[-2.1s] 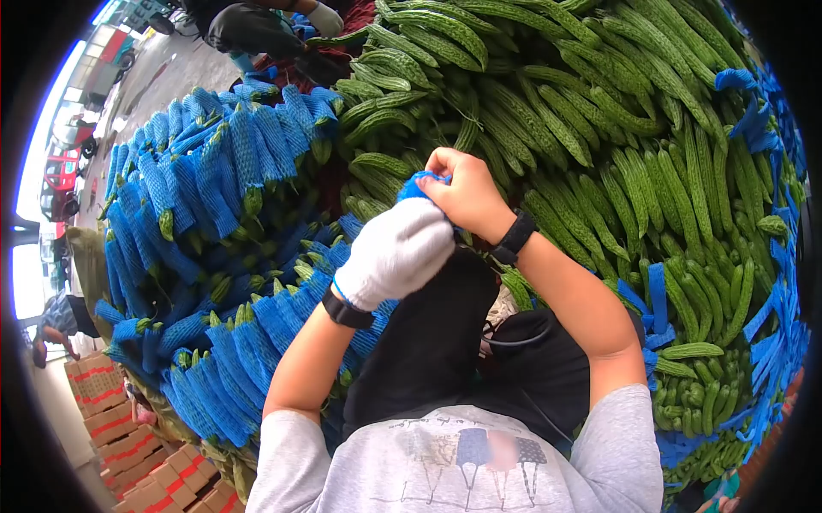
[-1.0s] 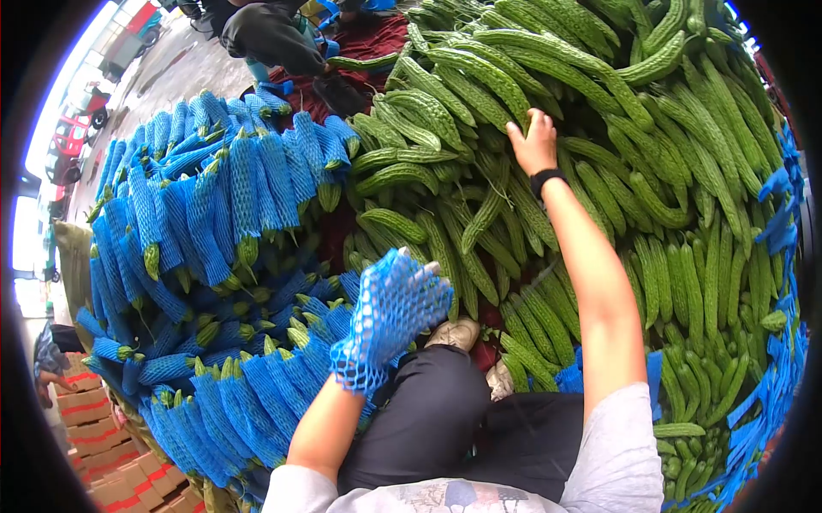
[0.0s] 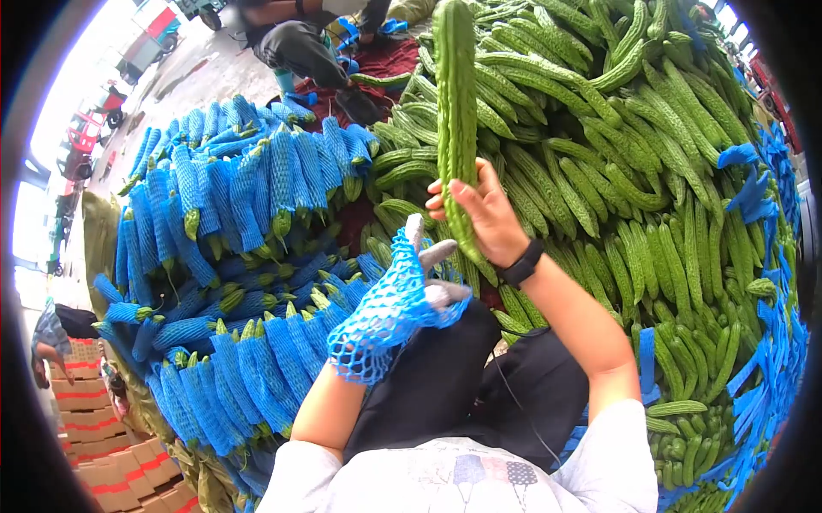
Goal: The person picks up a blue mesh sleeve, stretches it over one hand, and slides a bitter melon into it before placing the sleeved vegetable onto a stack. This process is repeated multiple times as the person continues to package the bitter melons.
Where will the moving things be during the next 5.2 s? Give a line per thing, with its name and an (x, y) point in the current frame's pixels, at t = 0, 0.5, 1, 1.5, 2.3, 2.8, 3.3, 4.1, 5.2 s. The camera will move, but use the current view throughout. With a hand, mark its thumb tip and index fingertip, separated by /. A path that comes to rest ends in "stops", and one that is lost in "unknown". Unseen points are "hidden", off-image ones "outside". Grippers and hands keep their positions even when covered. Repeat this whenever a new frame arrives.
blue mesh sleeve: (389, 312) (410, 326) (441, 324) (430, 318) (416, 264) (387, 284) (272, 313) (255, 492) hidden
green bitter melon: (457, 135) (475, 155) (504, 180) (515, 218) (427, 250) (389, 283) (269, 318) (254, 494) hidden
left hand: (449, 287)/(416, 222) (459, 296)/(449, 255) (445, 288)/(451, 262) (433, 327)/(441, 296) (380, 327)/(374, 300) (347, 341)/(323, 301) (314, 397)/(251, 324) (265, 495)/(249, 499) (247, 480)/(247, 484)
right hand: (455, 182)/(455, 164) (445, 263)/(443, 242) (475, 252)/(480, 253) (476, 249)/(497, 228) (470, 225)/(493, 195) (457, 276)/(459, 217) (353, 360)/(347, 340) (411, 296)/(404, 295) (422, 291)/(417, 286)

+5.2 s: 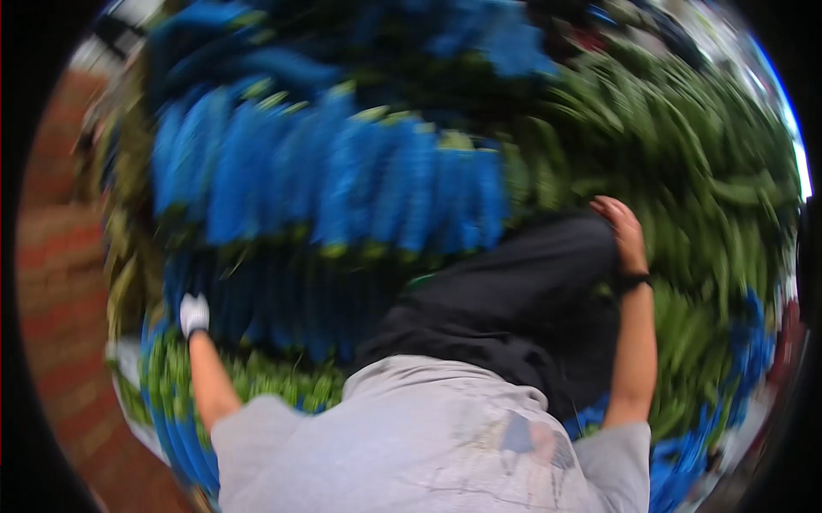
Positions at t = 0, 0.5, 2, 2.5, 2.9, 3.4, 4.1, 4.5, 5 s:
blue mesh sleeve: hidden hidden (698, 233) (683, 243) (678, 257) (657, 190) (613, 171) (620, 192) (651, 217)
green bitter melon: hidden hidden (652, 228) (652, 228) (652, 228) (652, 228) (652, 228) (654, 216) (694, 203)
left hand: (200, 293)/(194, 298) (455, 232)/(455, 231) (694, 233)/(698, 220) (691, 227)/(689, 207) (683, 260)/(686, 258) (631, 205)/(636, 199) (632, 151)/(633, 163) (634, 203)/(632, 178) (677, 239)/(670, 190)
right hand: (614, 205)/(601, 198) (588, 292)/(590, 292) (693, 247)/(693, 236) (693, 241)/(690, 237) (678, 223)/(672, 227) (656, 230)/(668, 222) (651, 228)/(656, 229) (645, 232)/(650, 239) (681, 209)/(665, 202)

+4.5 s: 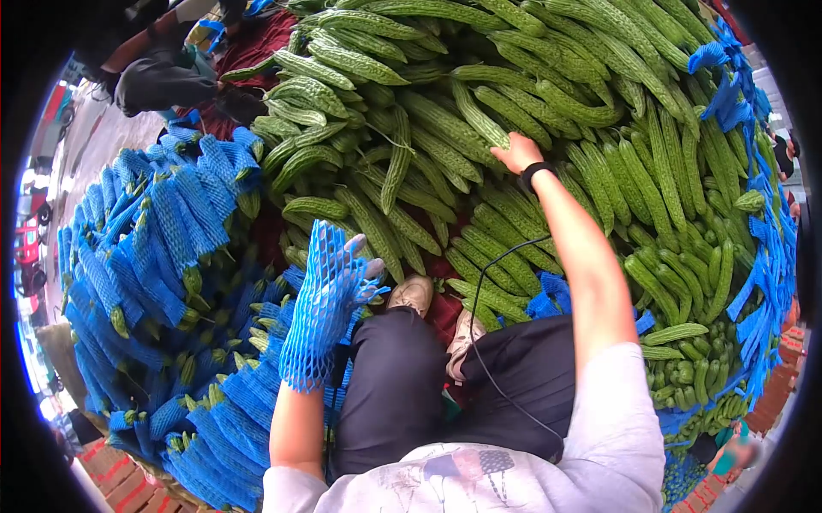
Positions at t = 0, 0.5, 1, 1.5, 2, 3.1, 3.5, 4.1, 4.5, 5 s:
blue mesh sleeve: (326, 303) (329, 378) (305, 423) (283, 335) (211, 406) outside hidden hidden hidden hidden
green bitter melon: (480, 118) (390, 193) (288, 247) (284, 332) (203, 399) outside hidden hidden hidden hidden
left hand: (359, 278)/(337, 229) (398, 354)/(330, 259) (320, 369)/(299, 329) (297, 431)/(271, 399) (206, 497)/(203, 447) outside (332, 472)/(335, 469) (314, 388)/(316, 378) (308, 362)/(311, 353) (389, 315)/(385, 272)
right hand: (491, 150)/(507, 142) (361, 281)/(353, 271) (292, 389)/(302, 372) (342, 222)/(362, 214) (278, 417)/(229, 403) (451, 266)/(441, 255) (534, 234)/(532, 233) (547, 291)/(564, 275) (540, 303)/(547, 293) (545, 240)/(552, 227)

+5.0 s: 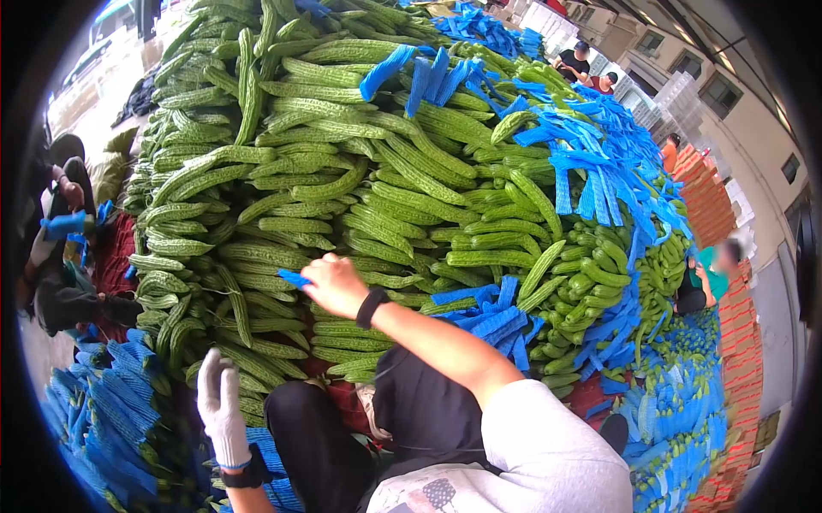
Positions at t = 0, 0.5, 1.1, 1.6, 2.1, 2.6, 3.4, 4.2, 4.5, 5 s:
blue mesh sleeve: (295, 278) (229, 341) (225, 360) (221, 367) (233, 361) (263, 364) (193, 375) (209, 392) (215, 419) (222, 434)
green bitter melon: (265, 254) (265, 254) (265, 254) (265, 254) (265, 254) (265, 254) (265, 254) (262, 262) (249, 262) (167, 312)
left hand: (226, 375)/(216, 354) (214, 360)/(212, 342) (225, 378)/(213, 339) (221, 388)/(208, 352) (222, 393)/(203, 365) (256, 395)/(252, 387) (211, 366)/(193, 346) (212, 365)/(192, 350) (217, 385)/(195, 358) (230, 382)/(217, 358)
right hand: (307, 292)/(308, 281) (221, 356)/(223, 360) (232, 379)/(215, 364) (222, 392)/(210, 373) (230, 340)/(233, 340) (227, 367)/(234, 360) (234, 421)/(226, 415) (267, 278)/(280, 268) (252, 278)/(247, 290) (210, 382)/(228, 376)

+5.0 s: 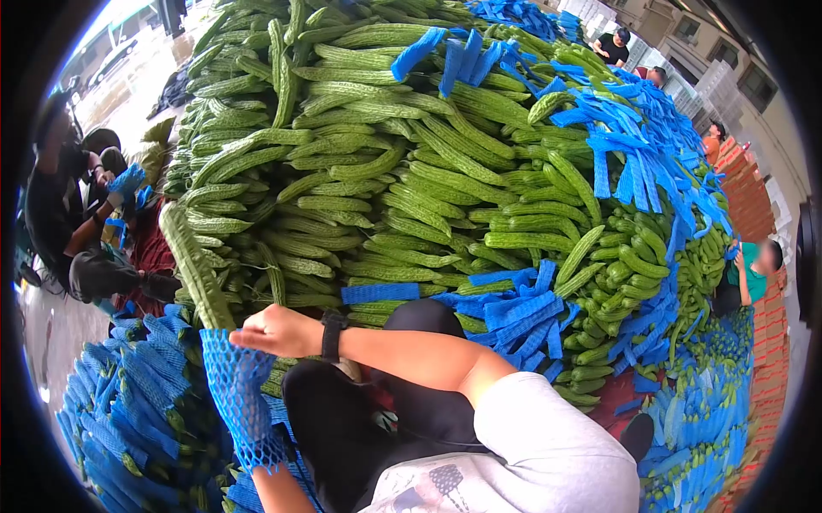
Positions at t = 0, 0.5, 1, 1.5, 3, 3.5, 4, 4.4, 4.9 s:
blue mesh sleeve: (242, 395) (242, 366) (234, 356) (193, 365) hidden outside hidden hidden hidden
green bitter melon: (200, 280) (230, 288) (234, 338) (193, 349) hidden outside hidden hidden hidden
blue mesh sleeve: (380, 292) (380, 292) (380, 292) (380, 292) (380, 292) (380, 292) (380, 292) (380, 292) (355, 277)
left hand: (255, 346)/(245, 323) (265, 390)/(250, 367) (264, 425)/(245, 405) (180, 506)/(171, 464) unknown
right hand: (235, 344)/(255, 341) (235, 290)/(236, 288) (238, 280)/(244, 255) (234, 392)/(209, 360) (244, 426)/(265, 432) (249, 428)/(262, 438) (358, 315)/(360, 308) (412, 298)/(409, 286) (364, 287)/(367, 281)

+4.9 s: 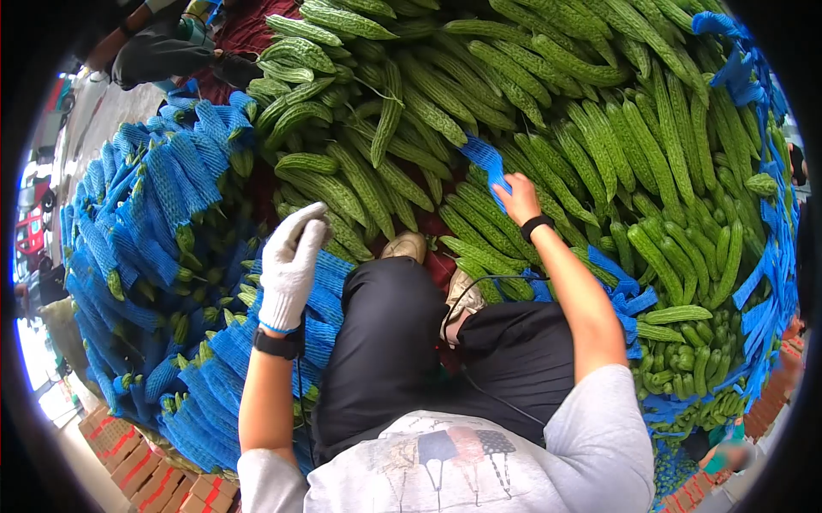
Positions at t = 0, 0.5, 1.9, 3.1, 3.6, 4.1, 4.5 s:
blue mesh sleeve: (489, 168) (405, 234) (380, 160) (310, 242) (284, 276) (269, 351) (251, 373)
green bitter melon: hidden (519, 181) (519, 181) (519, 181) (502, 129) (246, 152) (220, 202)
left hand: (320, 224)/(324, 208) (421, 246)/(420, 183) (367, 219)/(375, 200) (298, 211)/(302, 190) (297, 268)/(305, 184) (289, 333)/(261, 285) (250, 334)/(247, 299)
right hand: (495, 189)/(501, 184) (412, 217)/(400, 179) (357, 261)/(365, 224) (532, 215)/(542, 193) (481, 206)/(474, 168) (219, 337)/(237, 280) (220, 387)/(230, 353)

